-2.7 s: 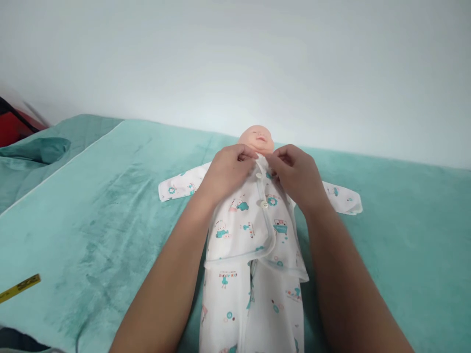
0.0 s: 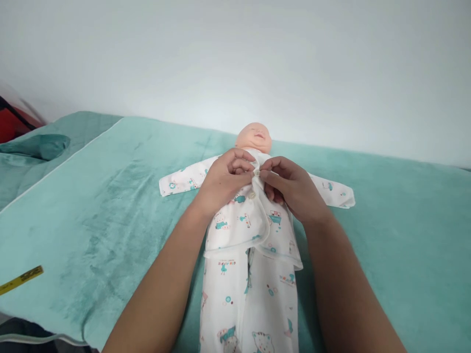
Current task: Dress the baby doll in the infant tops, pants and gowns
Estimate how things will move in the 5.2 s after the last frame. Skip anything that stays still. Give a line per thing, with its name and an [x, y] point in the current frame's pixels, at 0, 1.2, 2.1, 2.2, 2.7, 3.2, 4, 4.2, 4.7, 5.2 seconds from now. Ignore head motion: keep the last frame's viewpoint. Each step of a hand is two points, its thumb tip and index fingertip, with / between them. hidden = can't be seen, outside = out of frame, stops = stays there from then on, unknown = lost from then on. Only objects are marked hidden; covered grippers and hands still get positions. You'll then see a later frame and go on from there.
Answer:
left hand: [256, 176]/[254, 164] [250, 177]/[256, 177] [254, 200]/[248, 201] [252, 194]/[247, 198] [264, 197]/[260, 197] [266, 200]/[262, 202] [269, 205]/[259, 202] [270, 204]/[258, 201] [264, 202]/[260, 200] [267, 201]/[264, 197]
right hand: [261, 173]/[262, 174] [261, 177]/[261, 174] [259, 209]/[266, 209] [257, 205]/[266, 210] [273, 190]/[274, 202] [267, 194]/[272, 210] [266, 192]/[275, 212] [269, 190]/[272, 213] [259, 211]/[266, 205] [256, 210]/[267, 205]

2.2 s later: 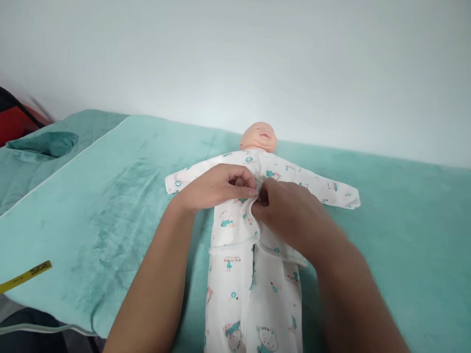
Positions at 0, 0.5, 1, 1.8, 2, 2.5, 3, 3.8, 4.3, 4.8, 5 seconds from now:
left hand: [259, 193]/[253, 196] [271, 196]/[266, 196] [273, 199]/[268, 200] [276, 204]/[265, 200] [277, 203]/[265, 200] [271, 201]/[267, 198] [274, 200]/[270, 196] [263, 198]/[267, 192] [241, 178]/[235, 180] [213, 186]/[210, 200] [196, 187]/[191, 177]
right hand: [263, 204]/[273, 209] [280, 189]/[280, 201] [274, 193]/[278, 209] [273, 191]/[282, 210] [276, 189]/[278, 211] [265, 210]/[273, 203] [262, 208]/[273, 204] [270, 199]/[273, 199] [283, 183]/[288, 182] [293, 192]/[295, 204] [334, 195]/[343, 195]

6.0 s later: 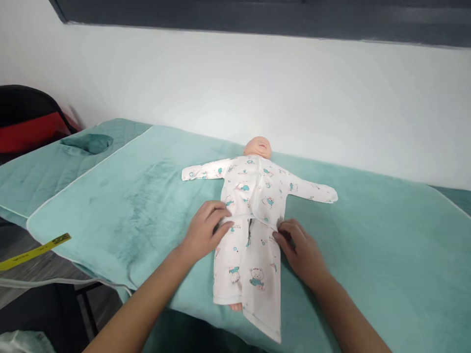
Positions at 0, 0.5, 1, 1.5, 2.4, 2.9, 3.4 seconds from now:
left hand: [230, 225]/[231, 217] [224, 276]/[226, 261] [232, 306]/[238, 300] [222, 295]/[229, 294] [219, 314]/[222, 300] [202, 301]/[208, 299] [243, 194]/[237, 182]
right hand: [275, 237]/[277, 235] [280, 281]/[281, 268] [256, 309]/[250, 291] [261, 318]/[248, 301] [246, 335]/[235, 321] [258, 313]/[252, 309] [274, 199]/[275, 188]

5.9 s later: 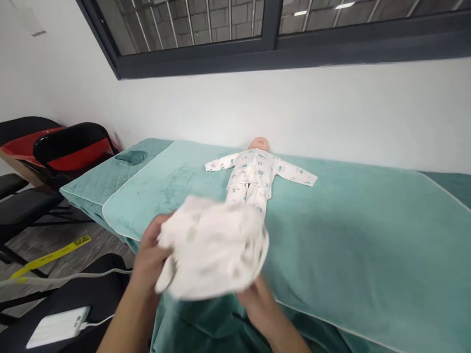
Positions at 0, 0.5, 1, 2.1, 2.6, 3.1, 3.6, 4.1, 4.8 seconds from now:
white infant top with teal print: [254, 169] [254, 169] [254, 169] [251, 158] [248, 161] [248, 157] [247, 154] [249, 153] [247, 150]
cream infant gown with olive print: [213, 247] [312, 177] [324, 220] [324, 200] stops
left hand: [188, 228]/[186, 215] [238, 245]/[253, 229] [221, 237]/[231, 228] [255, 152]/[260, 149] [250, 153]/[259, 149] [251, 152]/[260, 148] [251, 153]/[257, 155] [248, 156]/[256, 156] [253, 160]/[256, 156]
right hand: [242, 273]/[236, 230] [348, 142]/[288, 150] [338, 212]/[343, 211] [259, 154]/[257, 151] [255, 151]/[259, 154] [262, 148]/[261, 151] [253, 158]/[257, 159] [257, 157]/[258, 161] [257, 155]/[258, 159]

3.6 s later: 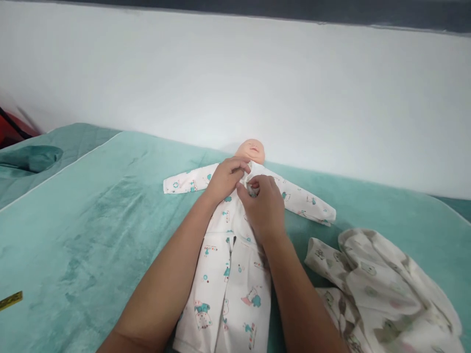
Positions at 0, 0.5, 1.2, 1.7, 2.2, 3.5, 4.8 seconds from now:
white infant top with teal print: [241, 204] [246, 203] [240, 195] [245, 199] [260, 200] [222, 214] [216, 209]
left hand: [241, 173]/[251, 176] [236, 178]/[250, 179] [245, 185]/[251, 179] [241, 183]/[247, 183] [240, 191]/[249, 185] [241, 205]/[245, 201] [243, 208]/[252, 199]
right hand: [246, 185]/[252, 186] [253, 183]/[253, 190] [254, 182]/[254, 186] [256, 182]/[253, 184] [262, 183]/[262, 188] [251, 211]/[263, 216] [243, 203]/[250, 213]

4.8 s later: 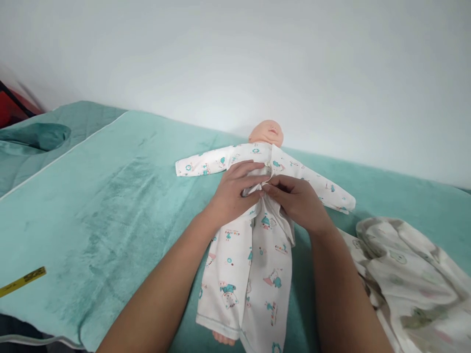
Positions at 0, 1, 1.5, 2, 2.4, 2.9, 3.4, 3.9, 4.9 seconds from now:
white infant top with teal print: [259, 184] [260, 185] [258, 177] [259, 181] [254, 181] [221, 183] [220, 186] [219, 187] [228, 188]
white infant pants with teal print: [248, 272] [248, 272] [248, 272] [248, 272] [248, 272] [248, 272] [248, 272] [244, 233] hidden
left hand: [262, 192]/[273, 183] [257, 184]/[260, 184] [227, 167]/[226, 164] [180, 162]/[177, 157] [226, 167]/[235, 157] [219, 165]/[217, 152] [220, 162]/[218, 153] [212, 155]/[214, 150] [211, 160]/[218, 153]
right hand: [264, 186]/[270, 197] [271, 179]/[271, 187] [276, 177]/[279, 185] unknown

